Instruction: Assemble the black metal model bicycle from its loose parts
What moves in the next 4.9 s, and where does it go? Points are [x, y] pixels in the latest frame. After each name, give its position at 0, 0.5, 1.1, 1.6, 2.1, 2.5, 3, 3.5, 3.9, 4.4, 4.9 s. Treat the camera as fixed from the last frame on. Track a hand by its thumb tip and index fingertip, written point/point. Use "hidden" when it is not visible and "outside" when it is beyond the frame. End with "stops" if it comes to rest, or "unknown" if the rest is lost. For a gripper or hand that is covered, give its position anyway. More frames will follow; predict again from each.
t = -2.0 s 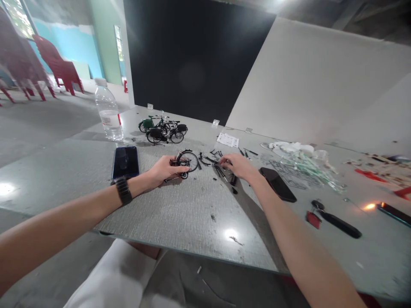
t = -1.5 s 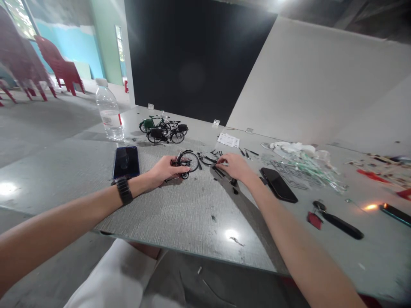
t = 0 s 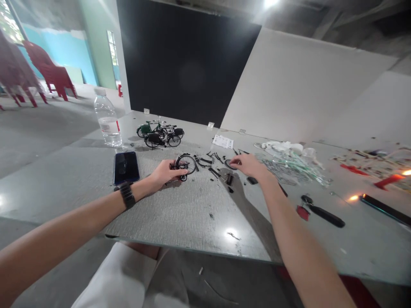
partly assembled black model bicycle: [182, 166] [181, 164] [173, 154] [159, 151] [160, 150] [162, 148] [165, 152] [169, 154] [168, 154] [171, 158] [177, 168]
left hand: [190, 171]/[185, 171] [190, 170]/[185, 170] [182, 156]/[178, 157] [169, 147]/[166, 149] [169, 148]/[165, 149] [171, 149]/[166, 151] [174, 153]/[169, 154] [178, 158]/[175, 157] [178, 157]/[175, 157] [179, 160]/[175, 161] [182, 173]/[177, 174]
right hand: [231, 164]/[229, 166] [225, 161]/[223, 159] [218, 158]/[216, 158] [207, 155]/[205, 158] [173, 166]/[170, 167] [174, 165]/[177, 167] [186, 153]/[182, 153] [182, 154]/[178, 154] [180, 156]/[178, 155] [182, 152]/[180, 154] [178, 159]/[181, 162]

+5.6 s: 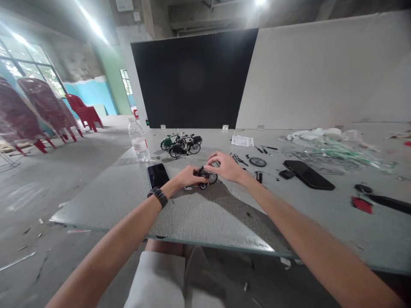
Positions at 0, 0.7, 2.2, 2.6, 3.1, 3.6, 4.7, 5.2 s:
partly assembled black model bicycle: [205, 175] [204, 176] [194, 163] [195, 164] stops
left hand: [210, 181]/[204, 182] [210, 180]/[202, 182] [198, 158]/[196, 163] [199, 160]/[196, 164] [200, 160]/[197, 165] [203, 164]/[200, 168] [201, 160]/[199, 167] [200, 160]/[197, 167]
right hand: [205, 166]/[208, 169] [204, 167]/[206, 170] [214, 169]/[214, 170] [211, 173]/[213, 174] [213, 165]/[213, 168] [204, 161]/[203, 163] [203, 162]/[202, 164] [201, 163]/[204, 165]

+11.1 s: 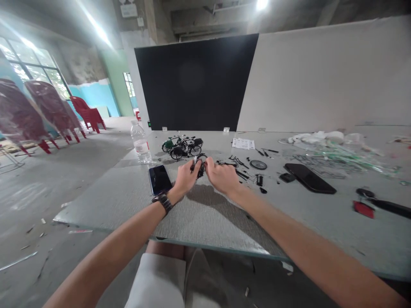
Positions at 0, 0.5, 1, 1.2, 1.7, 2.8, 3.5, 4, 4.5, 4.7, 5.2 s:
partly assembled black model bicycle: [200, 166] [202, 164] [205, 164] stops
left hand: [201, 161]/[197, 171] [203, 166]/[202, 170] [208, 170]/[208, 154] [206, 168]/[206, 152] [207, 169]/[206, 154] [207, 168]/[209, 159] [208, 170]/[208, 152] stops

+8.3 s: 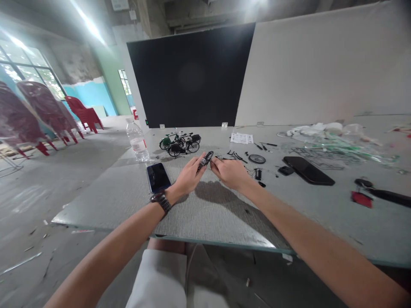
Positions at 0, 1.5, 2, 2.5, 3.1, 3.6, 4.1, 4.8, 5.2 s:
left hand: [207, 166]/[207, 151] [207, 166]/[208, 155] [205, 163]/[207, 160] [204, 165]/[203, 164] [204, 164]/[200, 167] [206, 166]/[203, 161] [203, 165]/[199, 167] stops

